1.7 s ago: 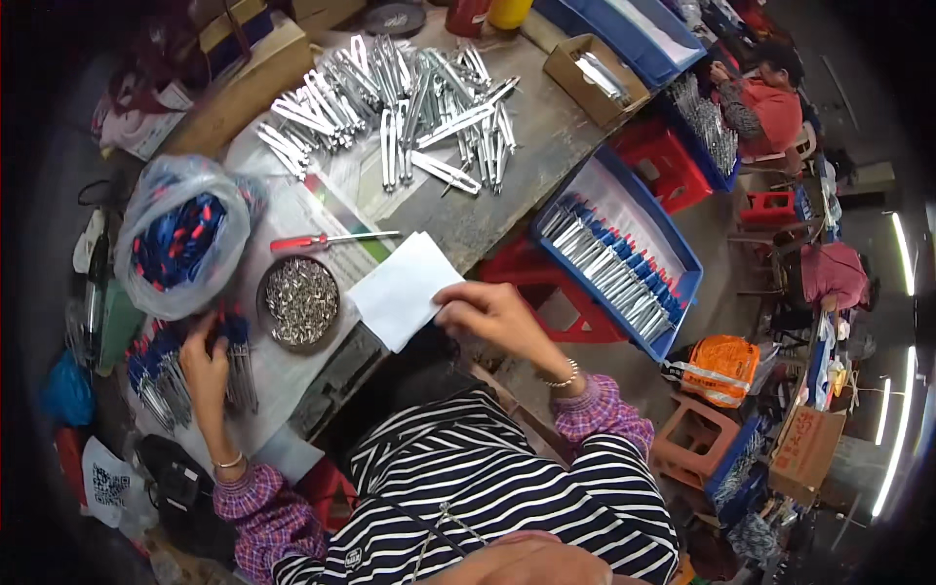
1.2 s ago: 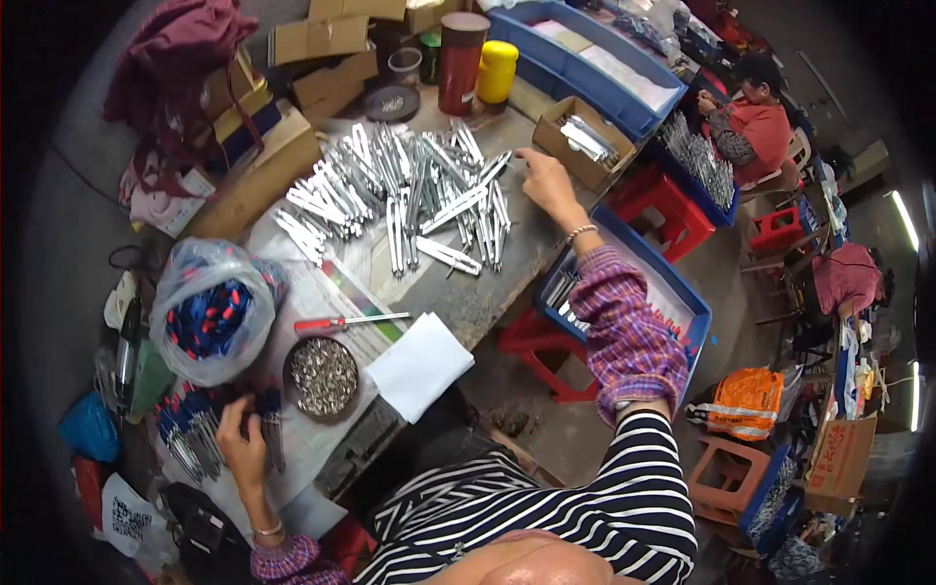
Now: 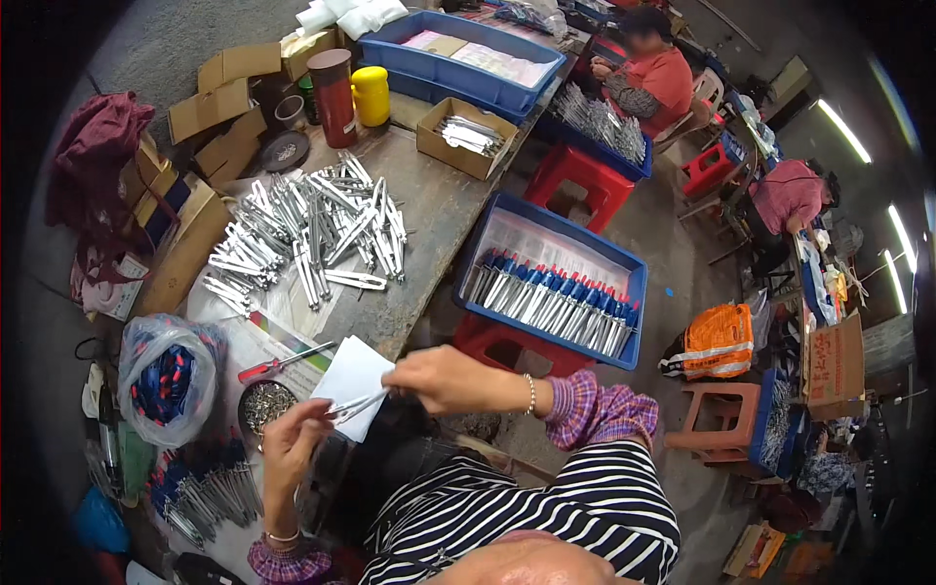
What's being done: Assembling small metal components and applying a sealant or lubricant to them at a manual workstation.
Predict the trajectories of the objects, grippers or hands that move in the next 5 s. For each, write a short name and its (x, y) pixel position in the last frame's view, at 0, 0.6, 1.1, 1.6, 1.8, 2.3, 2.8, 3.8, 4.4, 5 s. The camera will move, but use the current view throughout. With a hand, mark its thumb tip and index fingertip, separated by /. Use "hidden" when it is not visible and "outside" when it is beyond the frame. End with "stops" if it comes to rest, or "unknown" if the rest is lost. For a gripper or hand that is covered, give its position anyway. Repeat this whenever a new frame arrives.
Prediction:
silver metal compass frame with cross screw: (355, 407) (386, 433) (396, 433) (400, 414) (413, 434) (417, 451) (395, 451) (382, 443) stops
left hand: (313, 417)/(324, 405) (357, 443)/(365, 430) (360, 449)/(370, 441) (371, 453)/(372, 436) (381, 459)/(381, 445) (374, 448)/(376, 432) (361, 444)/(358, 436) (368, 446)/(357, 439) stops
right hand: (414, 390)/(389, 380) (419, 426)/(395, 415) (403, 415)/(392, 412) (397, 408)/(388, 409) (397, 405)/(381, 407) (392, 439)/(387, 448) (388, 463)/(374, 461) (384, 465)/(368, 458) (386, 472)/(369, 463) (383, 478)/(367, 469)

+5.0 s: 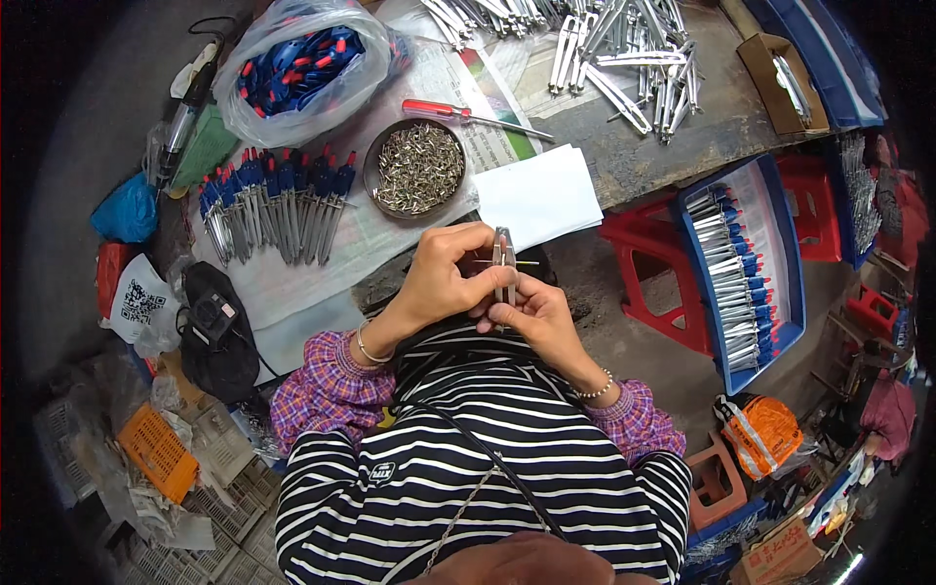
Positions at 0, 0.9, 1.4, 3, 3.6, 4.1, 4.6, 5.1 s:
silver metal compass frame with cross screw: (505, 272) (501, 265) (492, 263) (586, 229) (614, 208) (613, 205) stops
red-handled screwdriver: (478, 118) (478, 118) (478, 118) (478, 118) (474, 119) (473, 100) (534, 72) (605, 100)
left hand: (506, 269)/(498, 260) (504, 269)/(492, 261) (498, 266)/(491, 258) (499, 173)/(518, 145) (458, 104)/(478, 85) (442, 108)/(460, 90) (555, 108)/(570, 96) (641, 147)/(648, 132)
right hand: (491, 310)/(481, 289) (483, 309)/(480, 291) (494, 303)/(480, 287) (582, 249)/(570, 247) (619, 230)/(623, 235) (616, 230)/(628, 232) (620, 235)/(626, 231) (614, 226)/(620, 230)

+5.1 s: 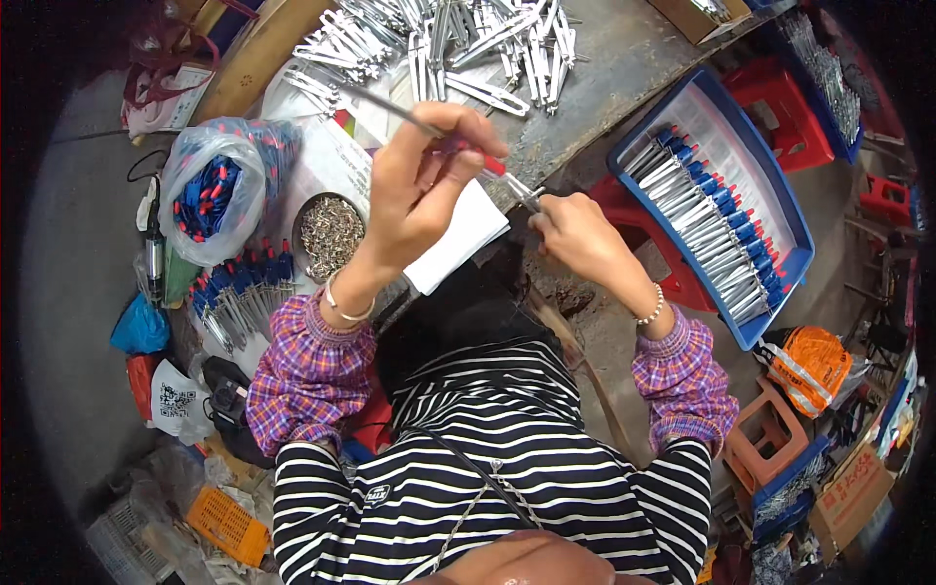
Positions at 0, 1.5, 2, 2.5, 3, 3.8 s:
silver metal compass frame with cross screw: (526, 196) (493, 255) (488, 263) (486, 260) (495, 259) (531, 200)
red-handled screwdriver: (417, 123) (468, 216) (461, 215) (459, 222) (466, 214) (444, 145)
left hand: (475, 149)/(475, 130) (491, 255)/(487, 253) (483, 252)/(480, 252) (486, 264)/(473, 254) (487, 259)/(478, 252) (478, 168)/(487, 164)
right hand: (540, 220)/(550, 221) (495, 291)/(479, 273) (495, 303)/(480, 282) (496, 297)/(478, 280) (501, 294)/(490, 285) (546, 218)/(556, 218)

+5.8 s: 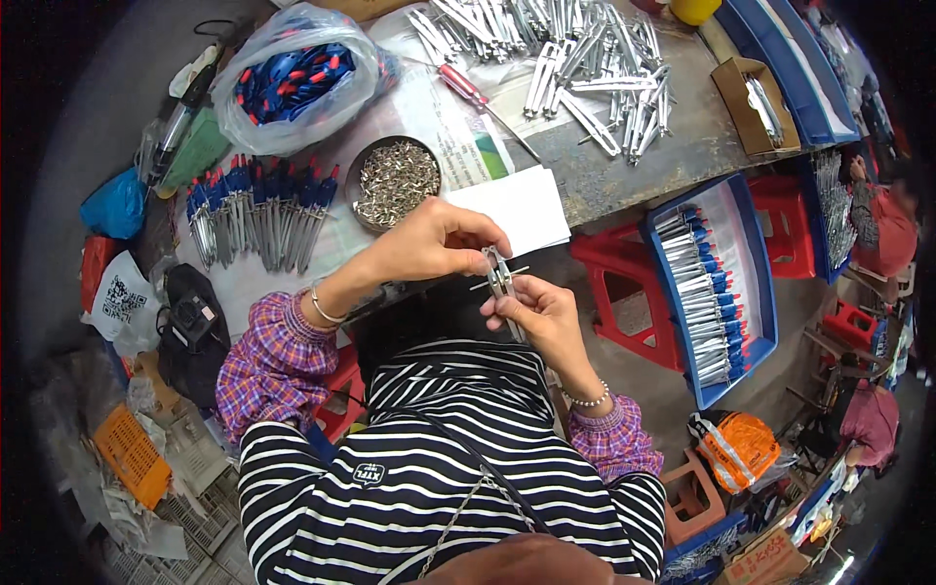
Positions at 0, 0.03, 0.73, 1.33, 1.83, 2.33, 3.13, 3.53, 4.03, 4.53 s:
silver metal compass frame with cross screw: (505, 292) (503, 292) (469, 294) (378, 149) (390, 128) (458, 222) (453, 281) (450, 295) stops
blue plastic compass head with red tip: hidden hidden hidden hidden hidden hidden (392, 256) (397, 263) (409, 257) (414, 277)
left hand: (482, 267)/(503, 250) (480, 269)/(500, 252) (394, 208)/(403, 186) (292, 171)/(294, 145) (311, 60)/(304, 46) (322, 62)/(319, 42) (388, 265)/(406, 228) (396, 277)/(414, 241) (397, 236)/(406, 234) (405, 291)/(420, 264)
right hand: (499, 300)/(491, 290) (498, 301)/(489, 291) (471, 305)/(461, 312) (414, 166)/(393, 154) (415, 135)/(416, 131) (463, 238)/(448, 236) (453, 300)/(447, 305) (449, 304)/(437, 304) (450, 311)/(437, 315) (452, 310)/(439, 313)

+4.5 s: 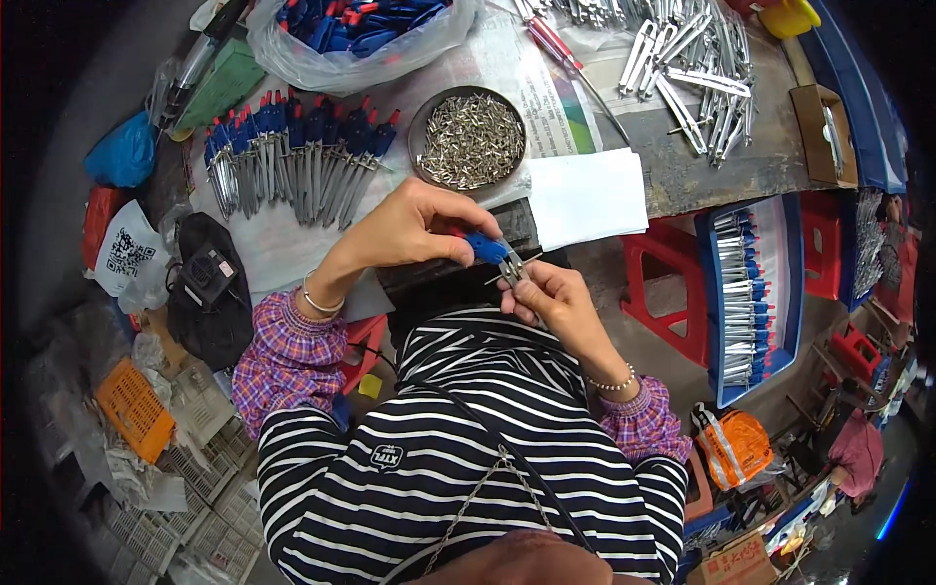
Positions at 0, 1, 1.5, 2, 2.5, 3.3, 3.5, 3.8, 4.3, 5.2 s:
silver metal compass frame with cross screw: (516, 275) (506, 290) stops
blue plastic compass head with red tip: (484, 247) (485, 271) (484, 278) (483, 269) (480, 271) (484, 276) (483, 273) (482, 276) (480, 270) (484, 277)
left hand: (473, 262)/(493, 234) (476, 282)/(493, 258) (474, 286)/(493, 263) (472, 279)/(487, 258) (470, 282)/(486, 261) (473, 288)/(490, 265) (471, 280)/(488, 259) (469, 281)/(487, 262) (468, 275)/(487, 256) (471, 284)/(490, 265)
right hand: (516, 285)/(500, 286) (505, 296)/(494, 306) (502, 301)/(494, 312) (504, 294)/(493, 306) (502, 298)/(491, 309) (507, 303)/(496, 316) (507, 298)/(496, 311) (506, 302)/(497, 312) (506, 297)/(495, 307) (502, 295)/(503, 314)

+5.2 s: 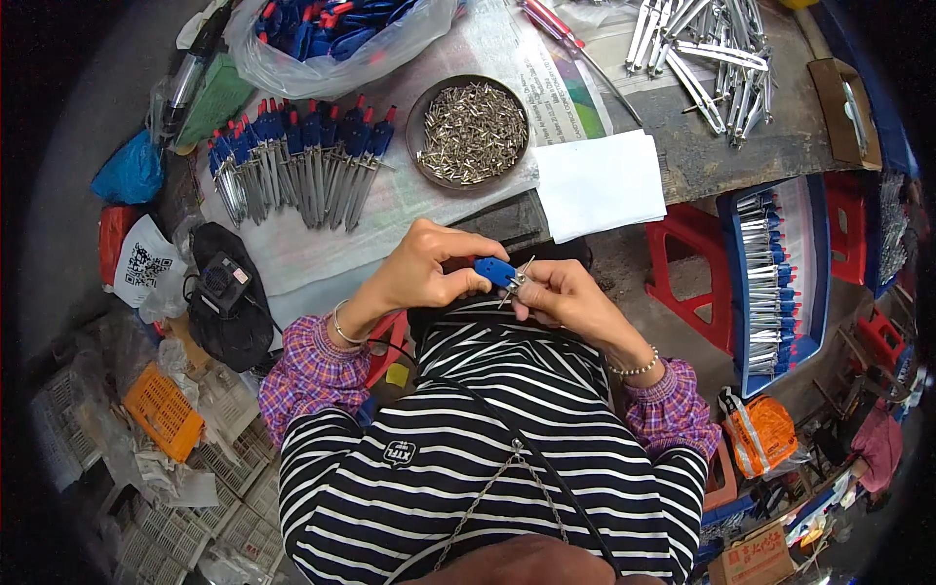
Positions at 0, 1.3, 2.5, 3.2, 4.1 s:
right hand: (515, 289)/(516, 309) (514, 296)/(503, 295) stops

